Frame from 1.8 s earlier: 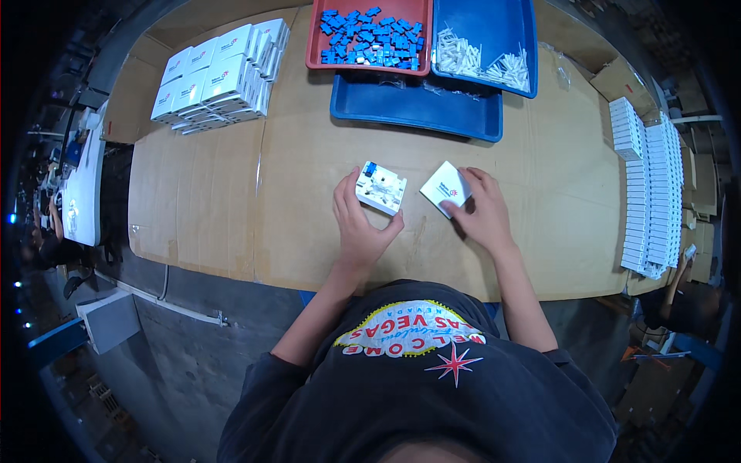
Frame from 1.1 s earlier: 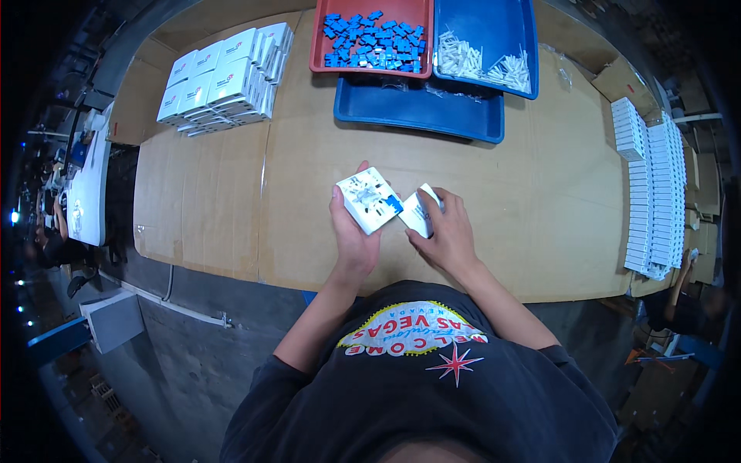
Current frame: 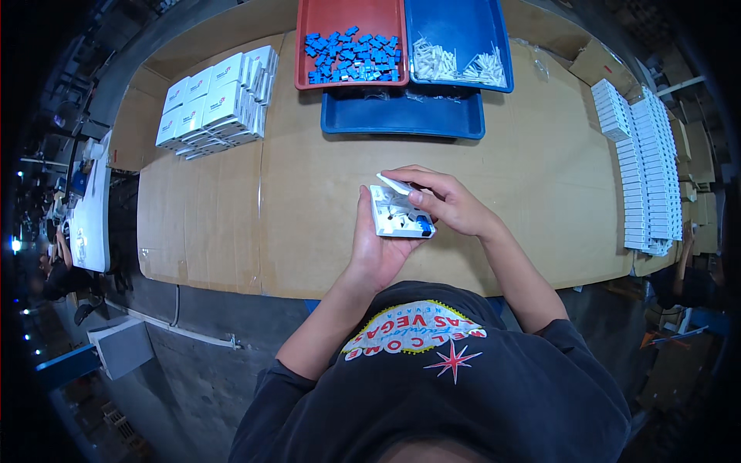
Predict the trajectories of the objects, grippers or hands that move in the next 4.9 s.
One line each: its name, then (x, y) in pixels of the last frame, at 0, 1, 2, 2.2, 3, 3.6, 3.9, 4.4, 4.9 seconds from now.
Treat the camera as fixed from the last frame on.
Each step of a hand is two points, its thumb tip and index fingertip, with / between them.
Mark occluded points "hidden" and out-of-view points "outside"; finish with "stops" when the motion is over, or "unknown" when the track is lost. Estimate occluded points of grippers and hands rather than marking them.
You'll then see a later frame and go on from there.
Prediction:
white plastic box base with blue connector: (401, 215) (408, 216) (394, 227) (390, 224) (409, 202) (412, 176) (420, 198) (416, 208) (414, 209)
white box lid with logo: (402, 188) (406, 195) (406, 216) (408, 217) (414, 220) (400, 195) (422, 212) (419, 221) (416, 221)
left hand: (364, 189)/(411, 182) (374, 186)/(416, 182) (372, 190)/(411, 185) (371, 187)/(411, 183) (411, 223)/(411, 195) (372, 197)/(367, 171) (415, 221)/(405, 183) (412, 230)/(407, 198) (411, 229)/(406, 199)
right hand: (408, 195)/(387, 176) (407, 194)/(385, 187) (405, 227)/(384, 193) (405, 231)/(384, 194) (432, 203)/(424, 193) (423, 206)/(424, 170) (417, 219)/(426, 164) (426, 227)/(424, 196) (424, 224)/(423, 198)

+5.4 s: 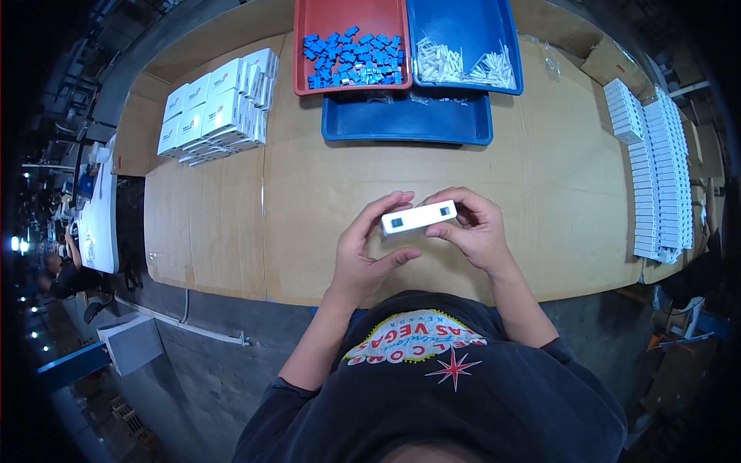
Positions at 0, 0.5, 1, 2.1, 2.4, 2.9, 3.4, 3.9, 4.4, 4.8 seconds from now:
white plastic box base with blue connector: (419, 215) (404, 225) (407, 229) (595, 173) (629, 166) (627, 142) (631, 143) stops
white box lid with logo: (420, 227) (408, 236) (413, 245) (598, 173) (630, 167) (626, 145) (630, 145) stops
left hand: (417, 240)/(408, 210) (408, 242)/(401, 222) (373, 212)/(404, 216) (427, 231)/(427, 211) (427, 233)/(427, 215) (422, 240)/(424, 224) (423, 240)/(424, 223) (432, 238)/(431, 221) (387, 212)/(384, 199) (310, 212)/(304, 204)
right hand: (428, 234)/(429, 207) (418, 238)/(417, 216) (422, 234)/(415, 199) (590, 176)/(589, 171) (625, 162)/(627, 163) (614, 136)/(629, 146) (613, 134)/(628, 148) (614, 140)/(627, 145) (542, 192)/(543, 180) (437, 120)/(433, 107)

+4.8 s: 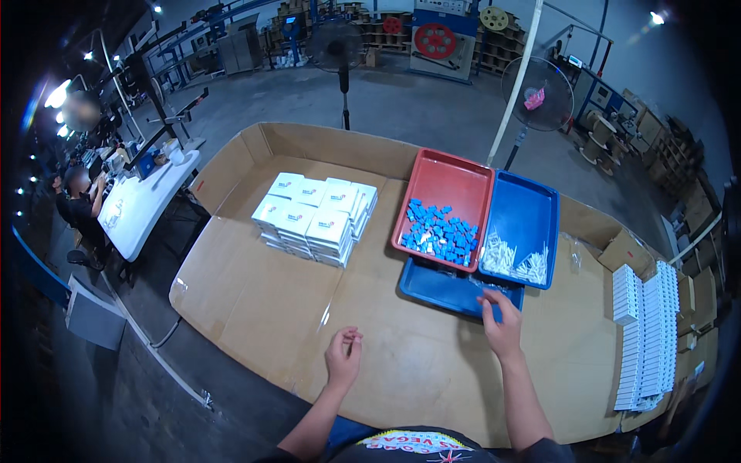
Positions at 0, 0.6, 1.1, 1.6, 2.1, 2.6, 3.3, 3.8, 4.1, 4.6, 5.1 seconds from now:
white plastic box with logo lid: (338, 183) (338, 183) (334, 174) (414, 208) (481, 382) (465, 365) (459, 367) (466, 366) (454, 369) (447, 377) (454, 370)
left hand: (357, 339)/(354, 331) (361, 347)/(355, 337) (364, 346)/(358, 336) (362, 344)/(359, 335) (440, 343)/(458, 362) (441, 353)/(460, 355) (436, 355)/(458, 356) (456, 377)/(456, 350) (444, 372)/(443, 345) (427, 356)/(447, 361) (438, 352)/(456, 361)
right hand: (485, 302)/(485, 292) (347, 177)/(354, 176) (340, 179)/(346, 172) (421, 221)/(432, 202) (469, 383)/(466, 348) (443, 384)/(456, 347) (441, 394)/(451, 353) (457, 398)/(456, 350) (454, 383)/(457, 347) (427, 395)/(441, 354) (433, 394)/(454, 346)

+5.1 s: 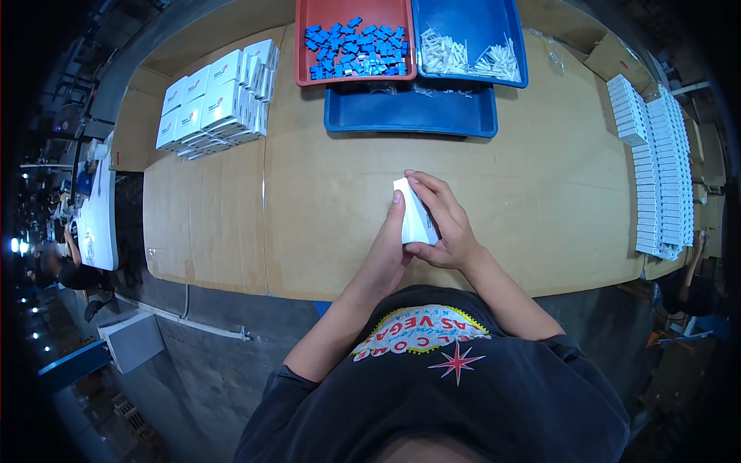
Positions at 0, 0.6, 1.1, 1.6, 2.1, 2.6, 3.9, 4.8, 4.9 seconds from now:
white plastic box with logo lid: (415, 214) (409, 217) (410, 215) (408, 218) (396, 209) (385, 208) (392, 221) (408, 223) (408, 228)
left hand: (394, 192)/(427, 197) (388, 194)/(419, 193) (388, 196)/(423, 194) (390, 201)/(420, 196) (383, 198)/(388, 174) (380, 206)/(375, 169) (389, 243)/(386, 189) (371, 199)/(413, 186) (375, 199)/(423, 192)
right hand: (403, 251)/(413, 178) (401, 250)/(406, 195) (403, 250)/(403, 194) (410, 250)/(409, 194) (407, 235)/(402, 189) (396, 237)/(395, 200) (400, 232)/(391, 202) (402, 259)/(404, 189) (399, 264)/(399, 196)

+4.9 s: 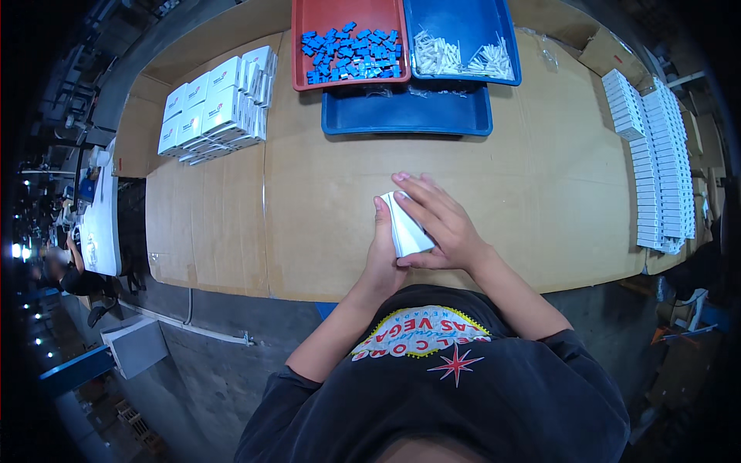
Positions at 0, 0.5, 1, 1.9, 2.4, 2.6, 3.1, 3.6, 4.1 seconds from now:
white plastic box with logo lid: (406, 226) (417, 206) (393, 204) (392, 204) (391, 201) (407, 203) (394, 199) (394, 209) (403, 202)
left hand: (373, 198)/(421, 191) (393, 203)/(419, 193) (374, 196)/(387, 177) (387, 198)/(402, 194) (387, 197)/(379, 171) (421, 226)/(382, 166) (372, 195)/(385, 166) (376, 212)/(387, 169) (410, 222)/(382, 165)
right hand: (398, 262)/(396, 194) (426, 250)/(416, 183) (409, 234)/(402, 197) (410, 227)/(407, 198) (416, 216)/(407, 190) (423, 194)/(410, 184) (398, 228)/(403, 188) (404, 236)/(406, 198) (421, 198)/(405, 186)

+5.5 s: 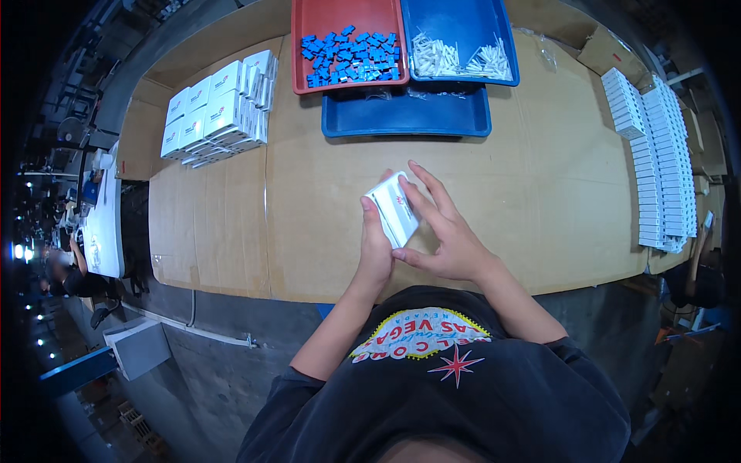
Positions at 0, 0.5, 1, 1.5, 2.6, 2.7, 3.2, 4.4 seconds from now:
white plastic box with logo lid: (394, 208) (416, 232) (384, 202) (386, 208) (387, 203) (393, 206) (387, 198) (387, 212)
left hand: (362, 199)/(392, 178) (384, 204)/(425, 200) (371, 197)/(376, 180) (366, 202)/(392, 198) (404, 230)/(354, 168) (410, 239)/(368, 171) (374, 200)/(380, 169) (401, 230)/(373, 175)
right hand: (397, 251)/(401, 184) (406, 273)/(409, 205) (415, 224)/(402, 192) (402, 231)/(400, 199) (405, 205)/(393, 198) (400, 208)/(392, 194) (393, 230)/(398, 193) (393, 218)/(388, 188)

